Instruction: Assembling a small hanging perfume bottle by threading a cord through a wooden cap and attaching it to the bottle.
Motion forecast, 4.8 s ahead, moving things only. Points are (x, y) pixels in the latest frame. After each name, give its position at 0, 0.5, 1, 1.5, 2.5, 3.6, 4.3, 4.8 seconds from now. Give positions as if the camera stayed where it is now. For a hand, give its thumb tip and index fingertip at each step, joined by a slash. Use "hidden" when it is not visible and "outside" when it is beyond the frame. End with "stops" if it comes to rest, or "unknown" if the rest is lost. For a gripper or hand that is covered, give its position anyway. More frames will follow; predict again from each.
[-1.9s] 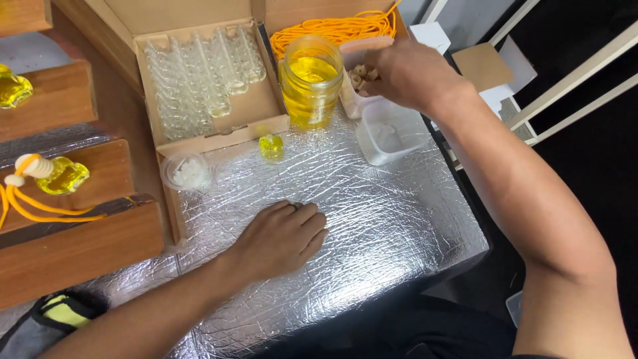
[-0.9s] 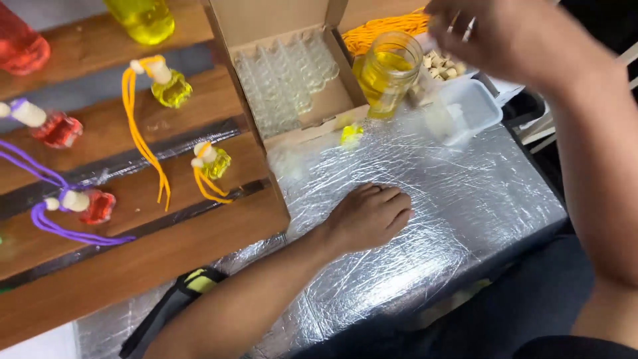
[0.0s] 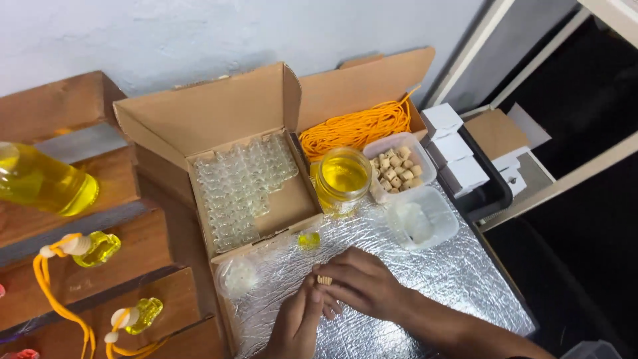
ribbed wooden cap: (324, 280) (336, 279) (348, 277) (359, 276) (355, 281) (344, 273) (311, 260) (310, 262)
orange cord: hidden hidden hidden (392, 126) (335, 119) outside outside (360, 342)
left hand: (316, 291)/(336, 292) (322, 278)/(333, 275) (345, 277)/(351, 256) (363, 286)/(359, 274) (358, 289)/(357, 277) (342, 275)/(348, 260) (305, 264)/(313, 251) (303, 263)/(316, 253)
right hand: (322, 290)/(316, 270) (329, 290)/(320, 270) (376, 267)/(361, 259) (373, 127)/(366, 127) (356, 116)/(353, 117) (367, 292)/(362, 281) (334, 265)/(324, 259) (332, 256)/(323, 251)

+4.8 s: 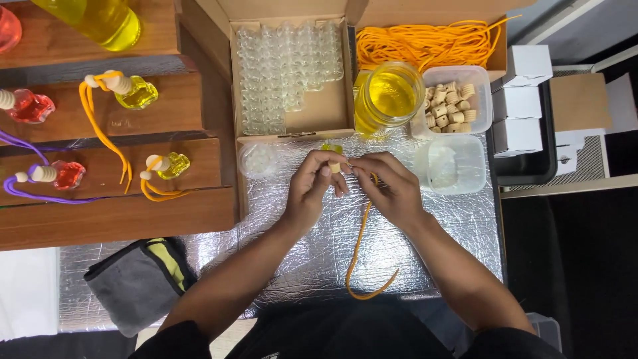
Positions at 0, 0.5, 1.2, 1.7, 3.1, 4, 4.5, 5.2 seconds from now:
ribbed wooden cap: (334, 168) (340, 171) (341, 178) (346, 170) (348, 170) (353, 171) stops
orange cord: (356, 249) (356, 258) (355, 265) (358, 256) (357, 255) (360, 250) stops
left hand: (326, 166)/(342, 161) (330, 168)/(347, 166) (335, 174)/(352, 169) (337, 170)/(350, 160) (343, 172)/(349, 163) (354, 178)/(352, 166) (353, 179)/(349, 166) (357, 181)/(353, 170)
right hand: (356, 169)/(350, 162) (355, 177)/(356, 174) (358, 178)/(357, 175) (361, 173)/(361, 170) (358, 170)/(357, 167) (359, 168)/(353, 165) stops

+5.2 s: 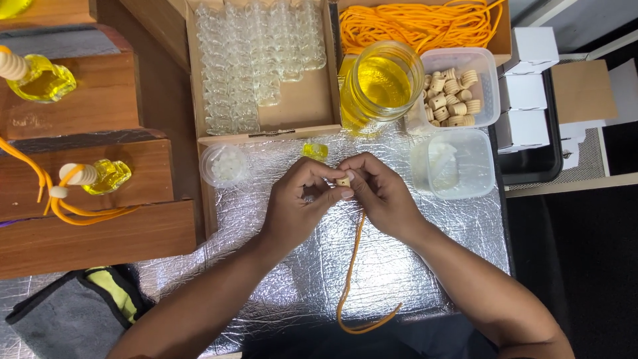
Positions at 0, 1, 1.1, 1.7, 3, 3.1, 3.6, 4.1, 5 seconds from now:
orange cord: (350, 271) (352, 272) (352, 272) (350, 271) (351, 271) (352, 271) (353, 267) (356, 265) (360, 261)
left hand: (345, 189)/(340, 175) (332, 180)/(332, 180) (331, 180)/(332, 181) (326, 182)/(327, 186) (325, 175)/(331, 170) (326, 176)/(334, 170) (327, 178)/(336, 173) (328, 178)/(339, 171) (336, 180)/(344, 167)
right hand: (350, 172)/(337, 167) (355, 171)/(349, 162) (356, 171)/(350, 163) (337, 192)/(332, 168) (346, 182)/(342, 165) (347, 182)/(344, 165) (350, 181)/(349, 164) (354, 178)/(354, 162) (362, 177)/(359, 161)

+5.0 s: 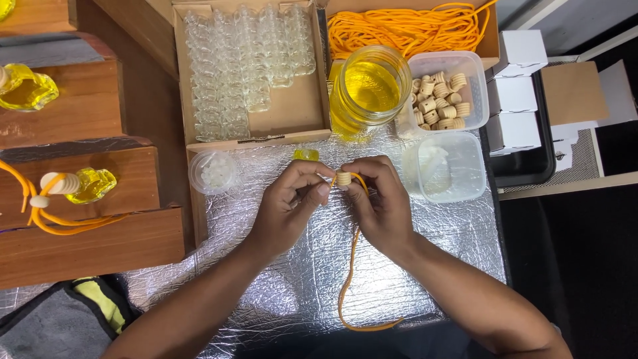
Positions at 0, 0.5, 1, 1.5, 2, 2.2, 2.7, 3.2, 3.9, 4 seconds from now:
orange cord: (351, 267) (355, 261) (353, 260) (350, 259) (359, 250) (359, 250) (358, 251) (367, 248) stops
left hand: (325, 184)/(334, 172) (325, 188)/(335, 169) (321, 189)/(331, 173) (320, 185)/(324, 177) (321, 198)/(330, 174) (322, 193)/(331, 175) (322, 186)/(329, 174) (319, 194)/(333, 173) stops
right hand: (351, 181)/(348, 165) (353, 178)/(350, 161) (343, 183)/(342, 168) stops

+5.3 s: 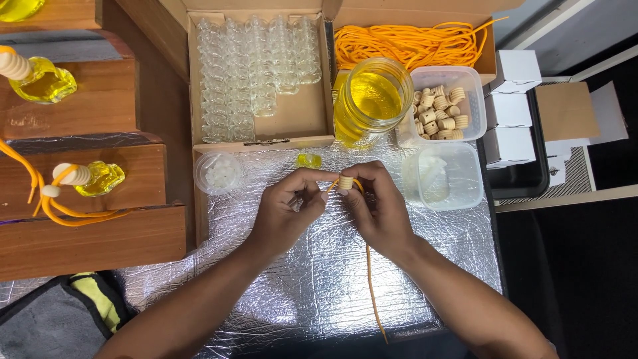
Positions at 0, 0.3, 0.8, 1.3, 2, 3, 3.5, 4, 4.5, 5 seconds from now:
orange cord: (368, 251) (370, 249) (372, 252) (372, 252) (373, 252) (371, 251) (372, 250) (370, 250) (370, 248) (364, 182)
left hand: (325, 196)/(337, 179) (324, 202)/(340, 179) (321, 189)/(337, 178) (330, 196)/(335, 179) (327, 204)/(336, 177) (328, 217)/(340, 177) (328, 199)/(335, 179) (330, 203)/(333, 182) (325, 204)/(336, 178) (323, 212)/(340, 177)

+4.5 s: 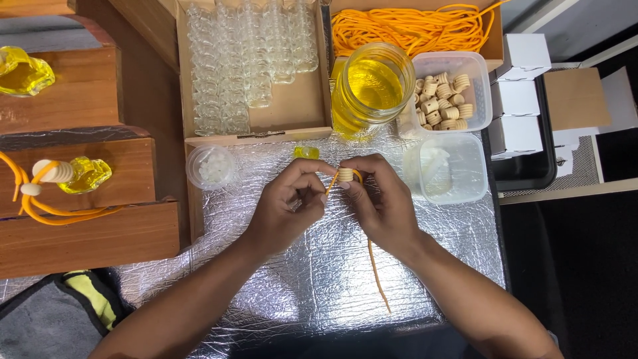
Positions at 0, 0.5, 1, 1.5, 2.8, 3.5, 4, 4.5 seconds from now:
ribbed wooden cap: (346, 175) (349, 172) (349, 174) (351, 175) (342, 181) (328, 199) (332, 198) (353, 165)
orange cord: (369, 243) (363, 175) (361, 176) (364, 177) (357, 183) (342, 205) (332, 220) (345, 195)
left hand: (322, 198)/(333, 171) (320, 206)/(338, 171) (324, 190)/(338, 169) (330, 193)/(338, 172) (319, 189)/(332, 177) (327, 194)/(332, 175) (332, 206)/(335, 176) (339, 209)/(357, 204)
right hand: (349, 180)/(344, 165) (353, 178)/(350, 161) (352, 181)/(351, 164) (355, 180)/(354, 165) (344, 186)/(342, 170) (326, 206)/(322, 188) (335, 200)/(324, 187) (359, 168)/(353, 154)

